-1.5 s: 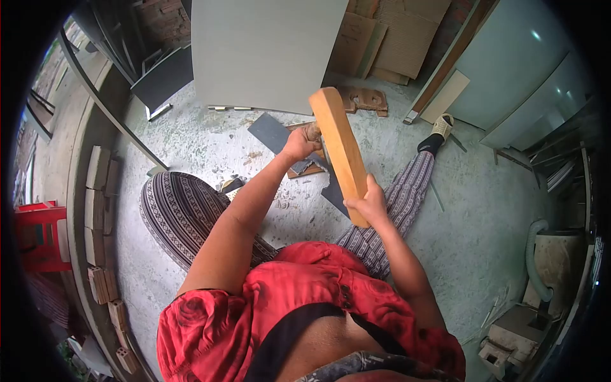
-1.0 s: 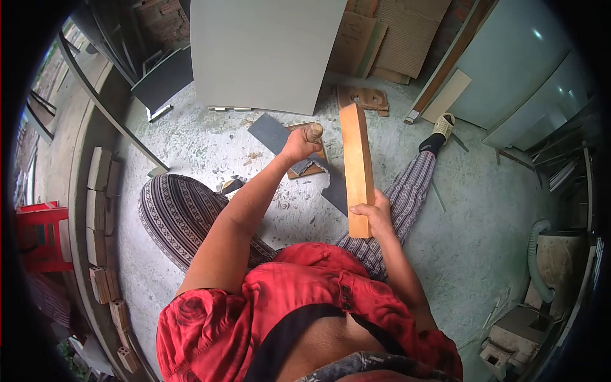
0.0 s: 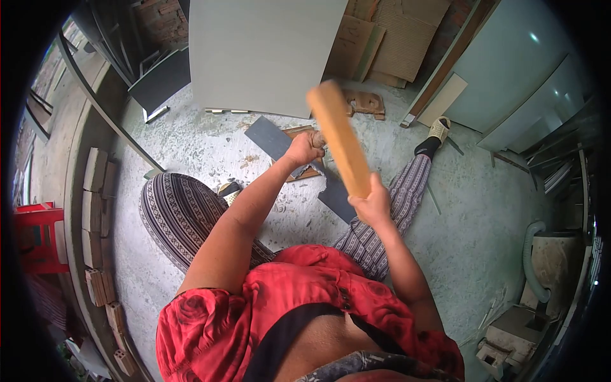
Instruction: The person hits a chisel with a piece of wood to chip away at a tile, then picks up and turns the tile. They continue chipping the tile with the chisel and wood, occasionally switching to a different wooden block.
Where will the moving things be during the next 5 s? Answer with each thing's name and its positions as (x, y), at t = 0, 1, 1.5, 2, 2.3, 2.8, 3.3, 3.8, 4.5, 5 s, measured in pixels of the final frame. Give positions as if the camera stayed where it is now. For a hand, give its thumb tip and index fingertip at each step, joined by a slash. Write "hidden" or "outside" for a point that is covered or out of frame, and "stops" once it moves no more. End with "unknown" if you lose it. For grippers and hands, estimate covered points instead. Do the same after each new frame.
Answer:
wooden-handled chisel: (313, 143) (307, 137) (309, 140) (308, 141) (294, 136) (309, 138) (310, 139) (281, 138) (286, 138) (290, 141)
long wooden beater block: (344, 148) (371, 134) (359, 132) (347, 157) (349, 190) (360, 116) (376, 112) (343, 191) (340, 191) (365, 127)
left hand: (322, 153)/(321, 142) (315, 148)/(313, 138) (313, 150)/(311, 143) (315, 152)/(315, 139) (304, 140)/(299, 135) (316, 148)/(313, 138) (317, 151)/(316, 139) (290, 136)/(288, 136) (296, 142)/(293, 137) (299, 149)/(295, 143)
right hand: (354, 197)/(366, 182) (357, 186)/(371, 164) (359, 184)/(369, 165) (346, 200)/(353, 183) (343, 213)/(346, 204) (353, 178)/(371, 161) (355, 173)/(374, 157) (338, 211)/(341, 204) (335, 214)/(339, 204) (351, 192)/(366, 162)

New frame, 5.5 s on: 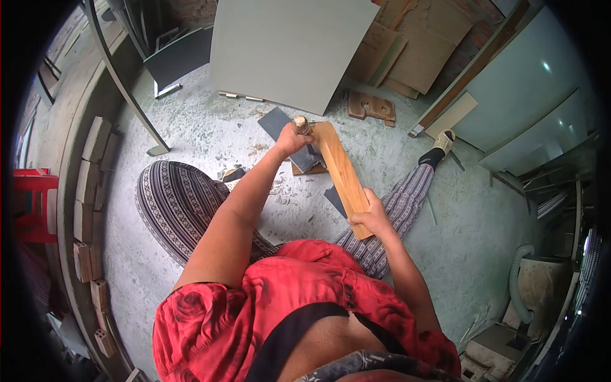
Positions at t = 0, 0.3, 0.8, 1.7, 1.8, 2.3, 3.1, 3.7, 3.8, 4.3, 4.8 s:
wooden-handled chisel: (304, 132) (312, 135) (314, 135) (297, 87) (274, 94) (249, 110) (254, 102) (252, 93) (248, 89) (261, 77) (264, 78)
long wooden beater block: (345, 180) (381, 120) (355, 146) (376, 151) (382, 152) stops
dark gray notched tile: (311, 159) (311, 159) (311, 159) (311, 159) (311, 159) (309, 156) (301, 154) (306, 138) (306, 137) (311, 133) (310, 133)
left hand: (311, 141)/(309, 136) (320, 144)/(315, 137) (320, 146)/(318, 138) (319, 113)/(321, 93) (296, 117)/(295, 98) (252, 123)/(257, 104) (251, 118)/(262, 95) (251, 113)/(253, 97) (253, 108)/(252, 95) (270, 84)/(275, 79) (277, 83)/(279, 76)
right hand: (350, 217)/(355, 192) (364, 189)/(386, 153) (354, 194)/(361, 175) (371, 178)/(385, 165) (347, 179)/(357, 160) (327, 179)/(338, 166) (317, 185)/(319, 181) (323, 168)/(323, 169) (324, 168)/(324, 170) (328, 157)/(328, 174) (330, 151)/(324, 173)

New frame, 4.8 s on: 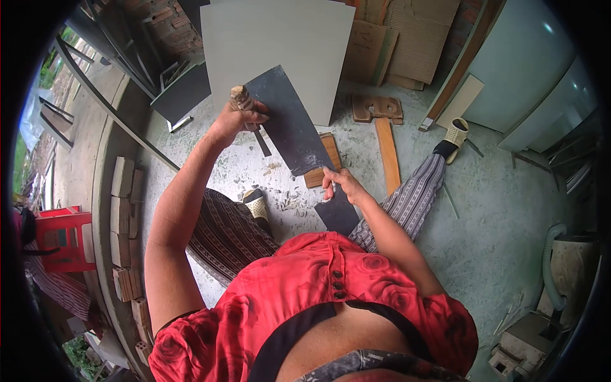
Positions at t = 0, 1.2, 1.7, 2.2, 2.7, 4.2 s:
wooden-handled chisel: (250, 116) (203, 95) (239, 114) (246, 117) (240, 113) (315, 135)
dark gray notched tile: (306, 154) (298, 152) (311, 152) (314, 157) (315, 156) (330, 171)
left hand: (262, 118)/(264, 110) (219, 109)/(231, 85) (249, 99)/(247, 97) (261, 103)/(259, 104) (257, 97)/(252, 96) (330, 136)/(323, 137)
right hand: (327, 169)/(326, 188) (328, 175)/(336, 173) (326, 164)/(330, 173) (322, 163)/(331, 168) (324, 164)/(332, 170) (388, 189)/(401, 183)

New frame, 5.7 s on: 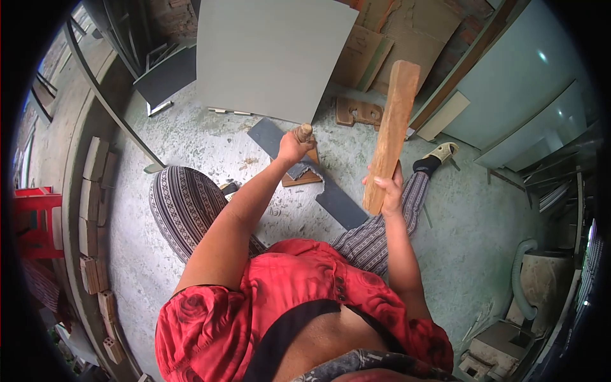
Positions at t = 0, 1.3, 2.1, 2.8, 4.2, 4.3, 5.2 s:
wooden-handled chisel: (303, 138) hidden (300, 137) (290, 142) (295, 144) (293, 145) (297, 142)
long wooden beater block: (390, 137) (319, 167) (317, 159) (344, 151) (329, 112) (300, 159) (331, 198)
left hand: (314, 145)/(307, 135) (314, 149)/(310, 139) (307, 144)/(305, 136) (300, 146)/(296, 142) (304, 151)/(300, 145) stops
right hand: (381, 174)/(384, 153) (328, 196)/(331, 186) (334, 206)/(331, 187) (340, 202)/(350, 167) (314, 183)/(326, 158) (323, 186)/(335, 168) (326, 212)/(329, 212)

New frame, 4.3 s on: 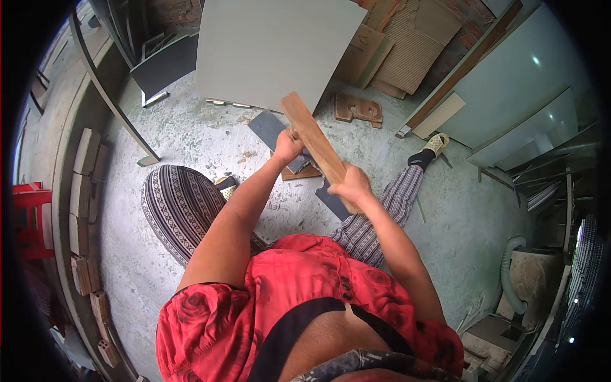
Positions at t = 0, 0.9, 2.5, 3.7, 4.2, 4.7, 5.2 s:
wooden-handled chisel: (296, 138) (301, 136) (436, 221) (277, 147) (268, 144) (250, 147) (245, 152)
long wooden beater block: (320, 150) (344, 187) (338, 209) (329, 198) (274, 193) (263, 191) (263, 191)
left hand: (308, 140)/(305, 134) (306, 143)/(302, 136) (408, 204)/(413, 201) (259, 163)/(271, 148) (252, 162)/(262, 146) (234, 167)/(244, 150) (229, 171)/(237, 156)
right hand: (331, 179)/(342, 162) (327, 206)/(330, 206) (336, 202)/(334, 201) (327, 204)/(328, 202) (291, 211)/(300, 199) (332, 188)/(341, 174) (324, 184)/(331, 170)

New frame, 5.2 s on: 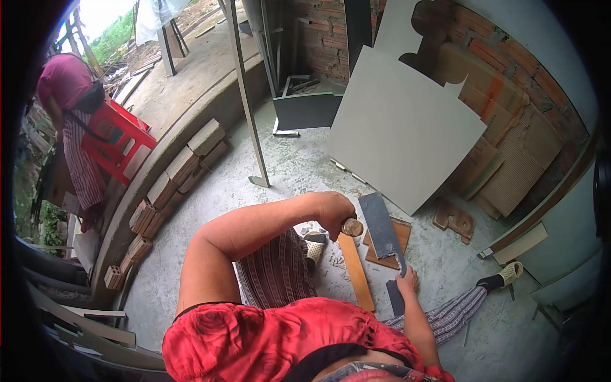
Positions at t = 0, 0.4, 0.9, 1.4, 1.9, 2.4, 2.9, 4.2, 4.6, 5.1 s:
wooden-handled chisel: (350, 227) (346, 225) (341, 224) (342, 225) (334, 225) (333, 222) hidden (331, 216) (353, 193) (397, 218)
long wooden beater block: (356, 272) (356, 272) (356, 272) (356, 272) (356, 272) (356, 272) (356, 272) (357, 267) (360, 264) (426, 267)
left hand: (331, 236)/(343, 227) (329, 234)/(339, 225) (324, 233)/(336, 224) (320, 234)/(334, 226) (315, 234)/(327, 224) (312, 234)/(326, 223) unknown
right hand: (397, 277)/(409, 267) (401, 273)/(409, 259) (400, 258)/(402, 257) (418, 240)/(401, 239) outside (311, 364)/(254, 349) outside/(299, 366) (360, 295)/(371, 283) (359, 287)/(363, 282) (407, 300)/(409, 292)

